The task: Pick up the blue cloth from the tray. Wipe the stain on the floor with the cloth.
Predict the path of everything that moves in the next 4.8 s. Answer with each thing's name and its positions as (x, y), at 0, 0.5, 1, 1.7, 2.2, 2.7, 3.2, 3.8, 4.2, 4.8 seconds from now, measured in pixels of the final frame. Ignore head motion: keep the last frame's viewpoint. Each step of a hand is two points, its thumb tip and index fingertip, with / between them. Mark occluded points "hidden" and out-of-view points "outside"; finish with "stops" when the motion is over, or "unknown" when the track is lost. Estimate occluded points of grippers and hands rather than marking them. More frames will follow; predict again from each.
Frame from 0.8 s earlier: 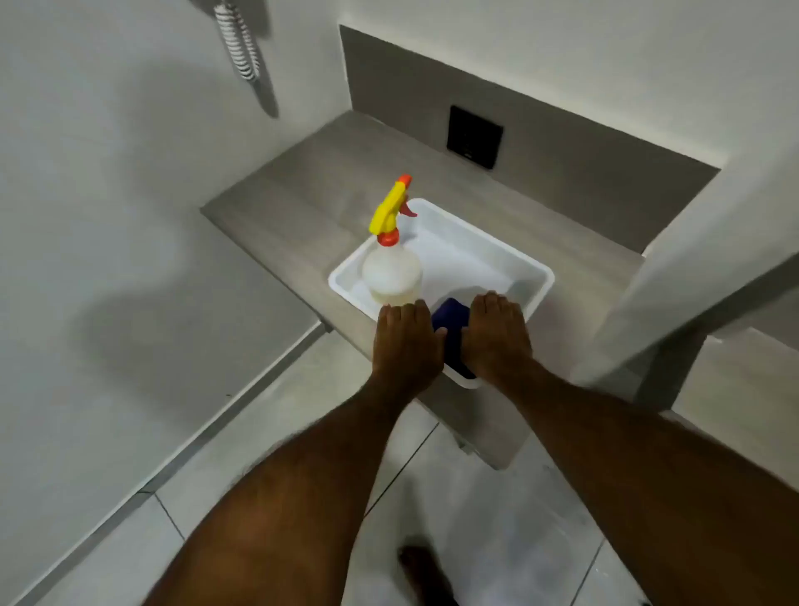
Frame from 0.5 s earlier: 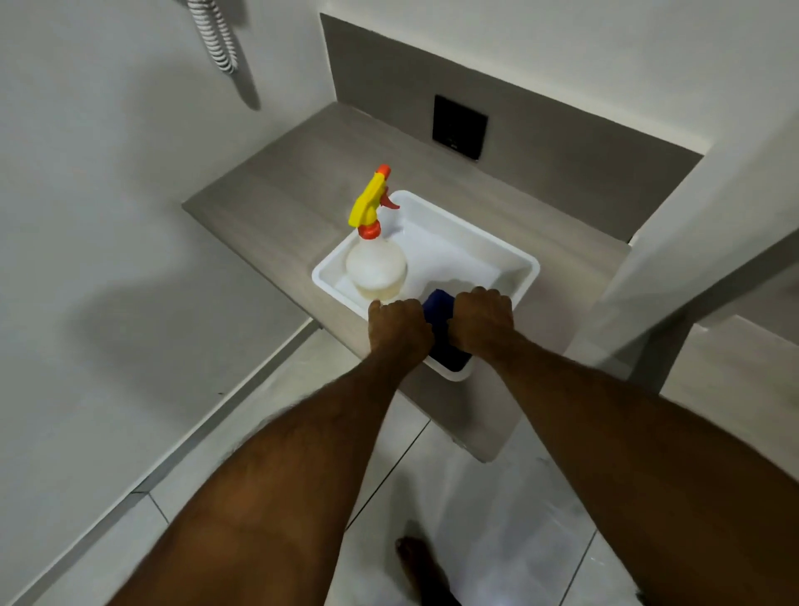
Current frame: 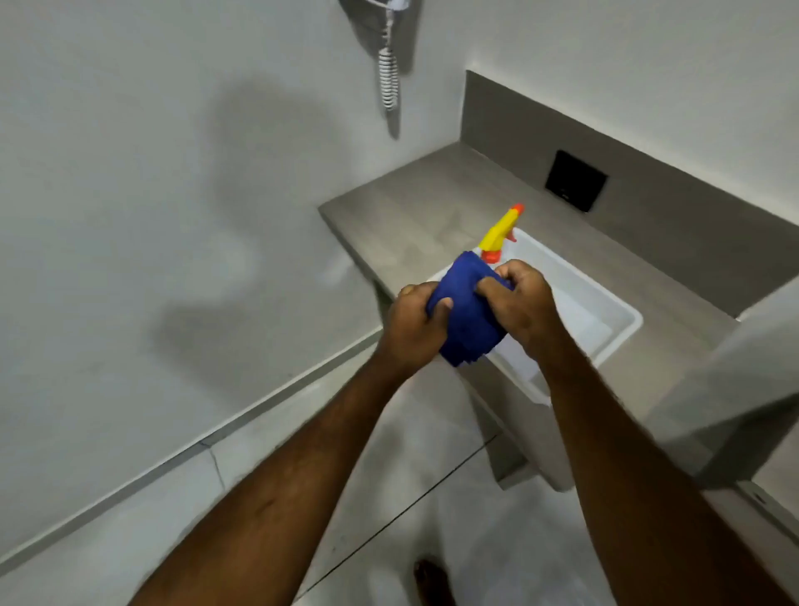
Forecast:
folded blue cloth: (469, 309) (254, 435) (337, 513) (360, 516) (346, 539) (339, 539) (311, 533) (292, 537) (291, 519) (329, 549)
left hand: (445, 296)/(447, 299) (213, 437)/(195, 424) (300, 547)/(280, 534) (292, 554)/(273, 544) (288, 557)/(273, 543) (288, 556)/(272, 544) (274, 560)/(260, 547) stops
right hand: (479, 285)/(490, 293) (267, 420)/(266, 411) (346, 507)/(344, 500) (345, 535)/(347, 512) (344, 562)/(337, 538) (337, 558)/(327, 538) (309, 549)/(297, 532) (286, 556)/(279, 534) (285, 536)/(279, 516) (333, 565)/(315, 557)

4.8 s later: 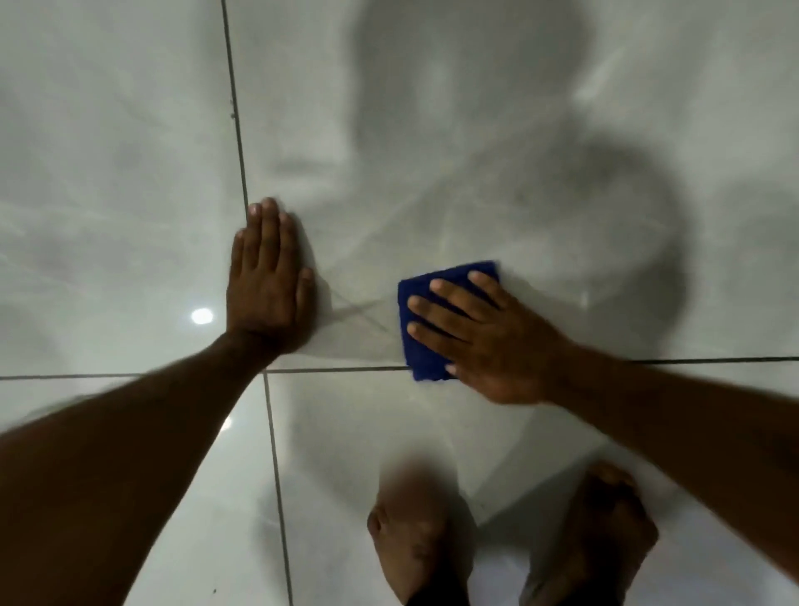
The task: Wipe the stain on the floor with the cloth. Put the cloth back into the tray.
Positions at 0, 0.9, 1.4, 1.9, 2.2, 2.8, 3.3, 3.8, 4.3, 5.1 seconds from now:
folded blue cloth: (452, 320) (460, 364) (487, 287) (456, 259) (420, 350) (483, 341) (487, 324) hidden hidden hidden
left hand: (307, 265)/(281, 212) (308, 269)/(279, 218) (367, 262)/(327, 216) (342, 269)/(310, 219) (313, 273)/(275, 227) (347, 287)/(293, 245) (466, 331)/(457, 339) unknown
right hand: (448, 358)/(414, 316) (450, 404)/(418, 358) (483, 319)/(462, 262) (445, 300)/(428, 231) (428, 389)/(383, 342) (487, 385)/(447, 321) (493, 348)/(522, 280) unknown

